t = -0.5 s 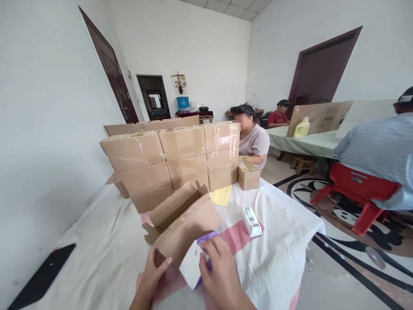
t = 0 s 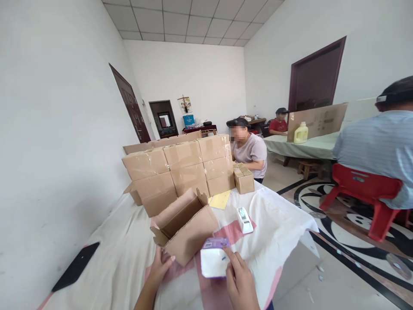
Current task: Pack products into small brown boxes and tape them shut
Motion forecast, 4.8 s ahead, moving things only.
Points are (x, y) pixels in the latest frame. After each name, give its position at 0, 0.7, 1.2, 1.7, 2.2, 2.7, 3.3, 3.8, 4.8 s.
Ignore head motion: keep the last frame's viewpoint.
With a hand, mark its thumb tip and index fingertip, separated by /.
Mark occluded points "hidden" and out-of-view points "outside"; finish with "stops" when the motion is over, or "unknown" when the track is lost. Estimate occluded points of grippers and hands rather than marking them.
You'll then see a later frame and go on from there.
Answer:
purple tissue pack: (215, 257) (206, 257) (208, 258) (198, 261) (197, 267) outside (197, 214) (187, 221) (185, 229)
left hand: (175, 254)/(168, 236) (175, 254)/(163, 234) (177, 255)/(163, 233) (172, 255)/(159, 234) (198, 306)/(158, 272) outside/(166, 302) outside/(168, 306) outside/(192, 303) outside
right hand: (231, 268)/(222, 251) (215, 273)/(202, 253) (216, 273)/(204, 247) (208, 273)/(196, 239) (200, 290)/(200, 257) outside/(215, 270) (195, 233)/(198, 188) (189, 230)/(177, 218) (188, 226)/(182, 230)

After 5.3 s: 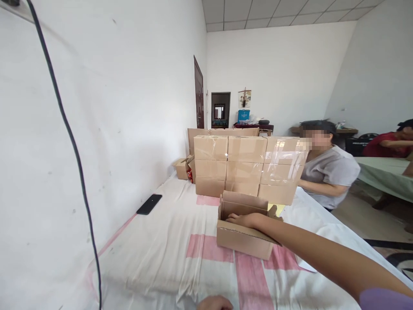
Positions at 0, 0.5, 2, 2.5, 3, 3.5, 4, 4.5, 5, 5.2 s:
small brown cardboard box: (245, 228) (245, 228) (237, 231) (240, 228) (236, 230) stops
right hand: (230, 226)/(226, 215) (239, 212)/(234, 209) (277, 220)/(272, 213) (340, 241)/(334, 241) (321, 229)/(314, 229) (317, 224)/(312, 224) (329, 240)/(321, 239) (316, 262)/(308, 253) (319, 267)/(309, 259) (319, 269)/(309, 260)

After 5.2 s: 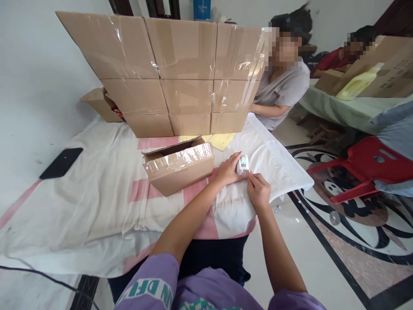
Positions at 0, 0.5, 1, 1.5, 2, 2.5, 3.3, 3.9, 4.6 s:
left hand: (249, 176)/(243, 151) (248, 177)/(243, 152) (241, 177)/(247, 168) (241, 176)/(249, 173) (242, 176)/(247, 174) (241, 176)/(246, 174) (241, 177)/(247, 172) (241, 177)/(243, 162) (241, 177)/(245, 167)
right hand: (250, 177)/(245, 173) (250, 179)/(245, 174) (248, 179)/(244, 175) (249, 180)/(244, 176) (249, 180)/(244, 176) (249, 180)/(244, 176) (251, 184)/(249, 181) (245, 173)/(244, 177) (243, 176)/(249, 181)

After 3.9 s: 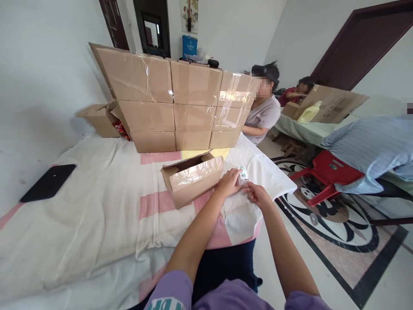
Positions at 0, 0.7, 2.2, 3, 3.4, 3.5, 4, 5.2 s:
left hand: (244, 185)/(244, 172) (243, 186)/(245, 176) (207, 168)/(204, 178) (189, 157)/(185, 164) (174, 166)/(167, 172) (174, 167)/(165, 173) (175, 172)/(168, 175) (171, 170)/(163, 162)
right hand: (246, 181)/(246, 186) (245, 184)/(250, 189) (214, 165)/(210, 148) (215, 164)/(207, 160) (213, 164)/(206, 163) stops

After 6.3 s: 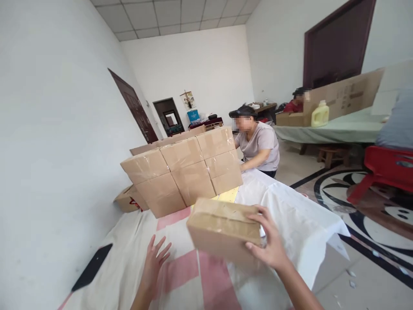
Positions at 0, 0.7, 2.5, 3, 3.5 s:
small brown cardboard box: (225, 231) (249, 176) hidden (251, 178) (251, 178)
small brown cardboard box: (128, 200) (128, 200) (81, 204) (140, 212) (198, 220)
red snack packet: (135, 203) (135, 203) (98, 205) (166, 241) (183, 253)
left hand: (157, 244)/(156, 235) (129, 248)/(121, 247) (93, 224)/(60, 224) unknown
right hand: (247, 240)/(248, 218) (239, 180)/(245, 179) (80, 224)/(80, 228) (144, 276)/(140, 276) (198, 261)/(196, 241)

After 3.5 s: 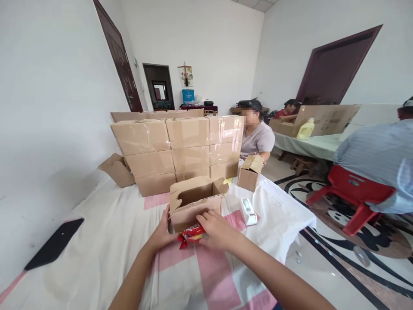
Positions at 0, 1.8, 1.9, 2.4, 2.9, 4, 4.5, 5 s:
small brown cardboard box: (197, 203) (196, 210) stops
red snack packet: (192, 234) (187, 207) (187, 207) (186, 206) (185, 205) (186, 216) hidden hidden
left hand: (184, 234)/(172, 203) (180, 239)/(172, 203) (180, 239)/(171, 203) (180, 240)/(172, 204) (180, 239)/(172, 204) (181, 232)/(170, 205) (170, 212)/(168, 199) (170, 213)/(177, 208)
right hand: (200, 242)/(197, 223) (200, 212)/(196, 208) (199, 211)/(192, 205) (177, 218)/(180, 218) (188, 206)/(188, 207) (229, 197)/(213, 193) (226, 192)/(218, 183) (218, 191)/(211, 190)

